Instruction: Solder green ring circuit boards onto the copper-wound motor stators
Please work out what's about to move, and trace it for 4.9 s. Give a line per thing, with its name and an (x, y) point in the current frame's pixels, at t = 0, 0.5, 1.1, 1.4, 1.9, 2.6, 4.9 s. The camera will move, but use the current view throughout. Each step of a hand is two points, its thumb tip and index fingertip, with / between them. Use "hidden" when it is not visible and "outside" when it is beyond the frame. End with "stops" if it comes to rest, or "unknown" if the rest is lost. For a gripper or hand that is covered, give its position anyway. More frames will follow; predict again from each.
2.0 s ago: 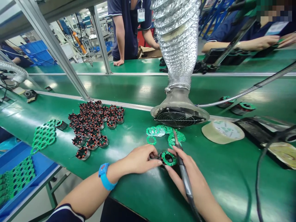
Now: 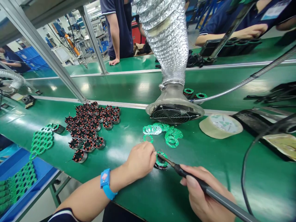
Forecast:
soldering iron: (203, 186) (204, 186) (180, 171) (179, 170) (178, 170) (177, 166) hidden
motor stator with green ring circuit board: (161, 160) (161, 161) (160, 159) (161, 159) (162, 155) (162, 154) hidden
left hand: (152, 152)/(152, 155) (152, 153)/(152, 156) (149, 153)/(152, 151) (163, 170)/(164, 153) (162, 166)/(165, 146) (161, 162)/(160, 150) (115, 129)/(113, 120)
right hand: (186, 176)/(180, 169) (187, 175)/(182, 167) (165, 164)/(167, 151) (167, 163)/(169, 152) (165, 161)/(166, 150) (165, 160)/(166, 148) unknown

